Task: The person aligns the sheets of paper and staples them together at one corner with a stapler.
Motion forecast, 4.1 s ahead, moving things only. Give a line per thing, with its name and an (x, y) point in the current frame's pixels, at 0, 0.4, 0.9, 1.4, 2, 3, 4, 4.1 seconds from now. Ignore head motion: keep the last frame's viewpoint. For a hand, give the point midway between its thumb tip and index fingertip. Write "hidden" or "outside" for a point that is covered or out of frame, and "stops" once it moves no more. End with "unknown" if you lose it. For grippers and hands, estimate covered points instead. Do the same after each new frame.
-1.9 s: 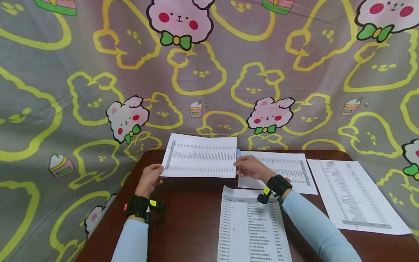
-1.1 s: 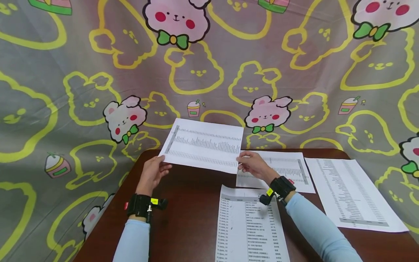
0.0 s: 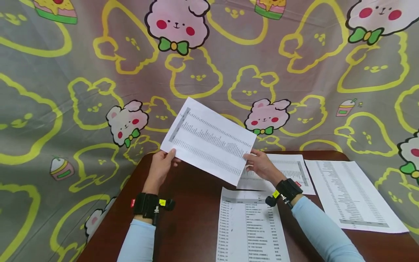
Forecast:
printed sheet of paper: (209, 140) (213, 146) (215, 147) (220, 151) (228, 166) (235, 178) (246, 205) (250, 212)
left hand: (169, 150) (170, 148) (170, 144) (174, 140) (185, 142) (195, 148) (208, 167) (208, 169)
right hand: (233, 151) (244, 148) (244, 155) (247, 169) (253, 186) (257, 210) (271, 245) (274, 252)

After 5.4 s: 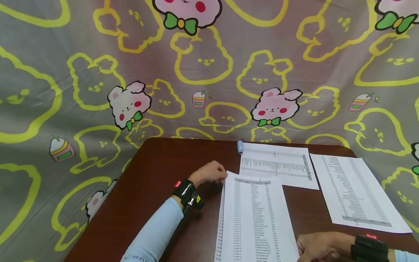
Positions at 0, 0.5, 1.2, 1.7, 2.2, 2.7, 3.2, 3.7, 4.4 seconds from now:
left hand: (216, 176) (215, 179) (215, 180) (211, 175) (209, 163) (210, 154) (212, 149) (216, 147) (220, 146)

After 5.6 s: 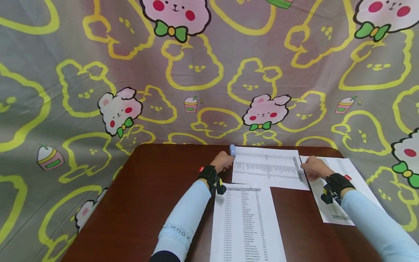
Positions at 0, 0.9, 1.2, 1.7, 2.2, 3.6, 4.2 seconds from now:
printed sheet of paper: (268, 167) (268, 167) (268, 167) (269, 166) (270, 166) (272, 152) (271, 146)
right hand: (291, 168) (289, 167) (289, 166) (288, 166) (289, 165) (292, 146) (291, 143)

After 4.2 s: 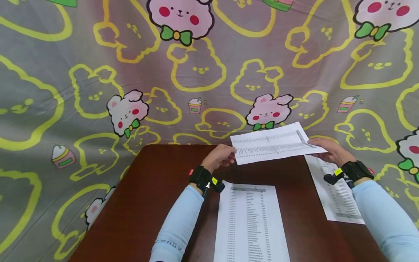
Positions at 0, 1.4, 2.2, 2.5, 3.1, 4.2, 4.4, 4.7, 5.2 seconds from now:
printed sheet of paper: (274, 144) (260, 158) (258, 162) (259, 166) (256, 171) (258, 191) (258, 196) (256, 201) (254, 208)
left hand: (227, 151) (222, 146) (221, 158) (219, 167) (221, 167) (217, 186) (216, 190) (215, 195) (213, 200)
right hand: (294, 142) (280, 132) (276, 142) (276, 146) (272, 151) (268, 163) (269, 167) (268, 172) (267, 178)

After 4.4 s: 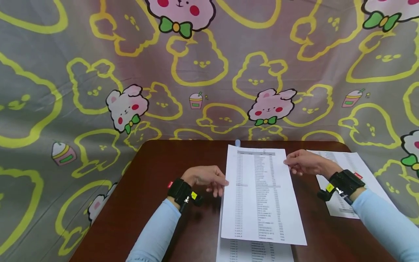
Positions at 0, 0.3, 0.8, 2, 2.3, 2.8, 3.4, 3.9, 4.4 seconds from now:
printed sheet of paper: (260, 191) (258, 197) (256, 204) (255, 219) (254, 219) (254, 222) stops
left hand: (218, 186) (216, 191) (214, 196) (213, 210) (212, 212) (212, 215) (211, 215) (211, 213) (211, 203)
right hand: (271, 163) (271, 168) (269, 174) (267, 188) (266, 189) (265, 191) (265, 193) (266, 194) (267, 189)

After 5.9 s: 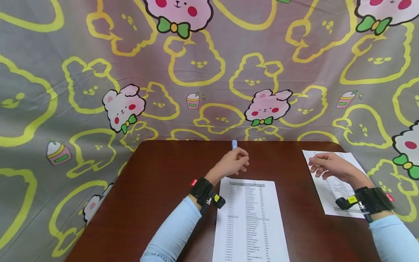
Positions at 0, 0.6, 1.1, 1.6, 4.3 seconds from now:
left hand: (239, 156) (256, 154) (266, 155) (273, 159) (293, 183)
right hand: (297, 162) (309, 161) (314, 162) (326, 165) (366, 197)

